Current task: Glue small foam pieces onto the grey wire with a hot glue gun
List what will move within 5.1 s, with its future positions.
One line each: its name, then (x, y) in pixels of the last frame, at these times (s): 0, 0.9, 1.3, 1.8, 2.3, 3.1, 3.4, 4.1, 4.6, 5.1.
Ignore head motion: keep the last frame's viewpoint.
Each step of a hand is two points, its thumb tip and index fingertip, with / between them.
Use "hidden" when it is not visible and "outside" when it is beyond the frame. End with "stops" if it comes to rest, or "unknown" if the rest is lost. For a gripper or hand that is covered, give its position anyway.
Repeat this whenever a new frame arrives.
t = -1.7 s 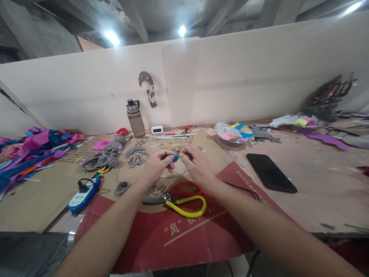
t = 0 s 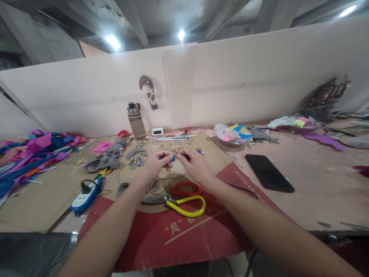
small blue foam piece: (174, 158) (173, 157) (173, 159) (174, 158) (173, 159) (159, 146) stops
blue hot glue gun: (199, 152) (199, 152) (199, 152) (199, 152) (199, 152) (190, 155) (192, 154) (192, 136) (183, 144) (181, 146)
left hand: (174, 156)/(174, 158) (173, 154)/(172, 156) (173, 155)/(173, 158) (174, 156)/(176, 160) (176, 158)/(174, 160) (158, 146)/(159, 147) stops
right hand: (178, 154)/(179, 160) (178, 153)/(179, 155) (177, 154)/(176, 156) (179, 155)/(178, 157) (176, 156)/(176, 159) (194, 160)/(197, 158) (195, 159)/(197, 159) (191, 148)/(191, 139) (183, 154)/(181, 145) (182, 155)/(180, 147)

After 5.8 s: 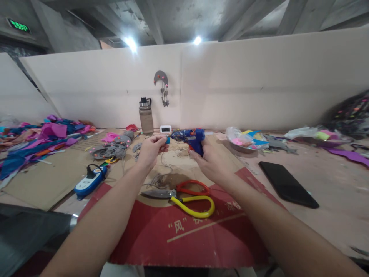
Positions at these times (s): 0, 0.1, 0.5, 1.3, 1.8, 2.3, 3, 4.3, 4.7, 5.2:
small blue foam piece: (168, 140) (168, 140) (167, 140) (168, 140) (166, 140) (167, 140) (166, 139) (180, 146) (186, 151) (184, 151)
blue hot glue gun: (193, 138) (193, 138) (194, 138) (193, 138) (193, 138) (194, 138) (194, 138) (196, 155) stops
left hand: (169, 137)/(167, 139) (169, 137)/(167, 139) (168, 136)/(166, 139) (170, 137)/(167, 140) (168, 137)/(166, 139) (169, 137)/(166, 139) (168, 136)/(165, 139) (180, 147)/(179, 147) (185, 152)/(185, 151) (183, 149)/(182, 150)
right hand: (193, 149)/(192, 140) (193, 149)/(192, 141) (193, 149)/(192, 142) (193, 149)/(192, 144) (193, 149)/(192, 143) (193, 150)/(193, 143) (194, 149)/(193, 141) (200, 147)/(200, 145) (190, 149)/(189, 142) (189, 149)/(190, 152)

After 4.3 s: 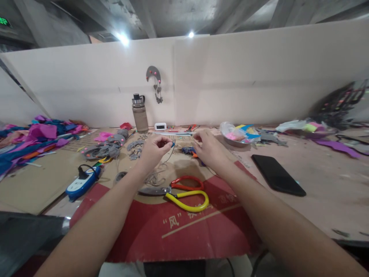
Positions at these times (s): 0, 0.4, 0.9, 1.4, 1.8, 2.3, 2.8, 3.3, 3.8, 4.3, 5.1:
small blue foam piece: (174, 143) (180, 147) (178, 147) (178, 148) (178, 148) (180, 147) (181, 152) (179, 153) (165, 141) (129, 123) (145, 127)
thin grey wire: (156, 177) (159, 179) (159, 179) (160, 179) (160, 179) (160, 179) (158, 180) (157, 179) (154, 177) (165, 181) (158, 202)
left hand: (173, 144)/(173, 144) (178, 148)/(179, 148) (177, 145)/(176, 147) (178, 145)/(176, 146) (179, 146)/(177, 146) (180, 144)/(180, 146) (183, 150)/(183, 150) (182, 151)/(180, 153) (165, 137)/(163, 139) (127, 121)/(126, 123) (141, 124)/(142, 126)
right hand: (193, 143)/(194, 141) (183, 146)/(182, 139) (182, 146)/(183, 149) (182, 145)/(184, 149) (182, 144)/(183, 148) (185, 145)/(186, 147) (183, 149)/(183, 150) (182, 151)/(182, 152) (180, 150)/(178, 153) (168, 168)/(163, 169) (198, 159)/(200, 159)

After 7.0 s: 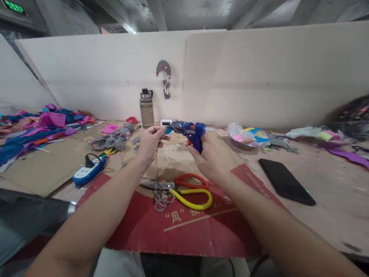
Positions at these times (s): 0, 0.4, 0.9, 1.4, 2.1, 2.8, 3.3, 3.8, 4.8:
left hand: (167, 127)/(165, 130) (166, 126)/(164, 129) (166, 127)/(164, 129) (164, 126)/(162, 128) (165, 126)/(163, 129) (167, 128)/(165, 130) (164, 125)/(161, 128) (167, 127)/(164, 129) (178, 138)/(181, 137)

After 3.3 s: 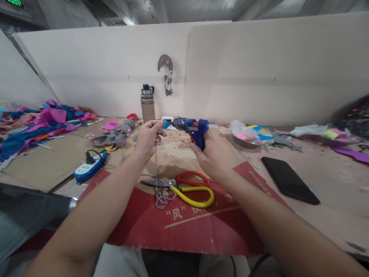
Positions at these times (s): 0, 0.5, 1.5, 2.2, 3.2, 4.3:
small blue foam piece: (166, 124) (169, 126) hidden (188, 137) stops
left hand: (165, 122)/(162, 125) (168, 123)/(165, 126) (180, 135)/(183, 133) (186, 135)/(186, 134) (187, 134)/(185, 136) (187, 137)/(185, 138)
right hand: (193, 141)/(191, 129) (193, 142)/(191, 128) (189, 137)/(193, 133) (194, 134)/(194, 138) (192, 136)/(193, 141) (193, 136)/(196, 138)

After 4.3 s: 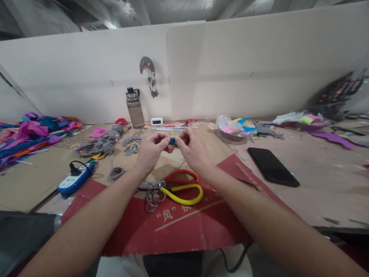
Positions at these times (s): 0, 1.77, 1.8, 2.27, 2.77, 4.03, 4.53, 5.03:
small blue foam piece: (172, 141) (160, 134) (158, 133) (122, 120) (131, 121) (154, 130) stops
thin grey wire: (153, 197) (155, 196) (155, 195) (179, 154) (130, 222) (127, 216) stops
blue hot glue gun: hidden hidden hidden hidden (190, 145) hidden (186, 120) (177, 129)
left hand: (171, 138)/(170, 140) (160, 131)/(160, 133) (158, 130)/(159, 132) (119, 116)/(119, 119) (128, 119)/(129, 122) (152, 127)/(152, 129) stops
right hand: (177, 137)/(180, 139) (173, 143)/(171, 144) (172, 144)/(170, 145) (172, 142)/(167, 142) (163, 156)/(160, 164) unknown

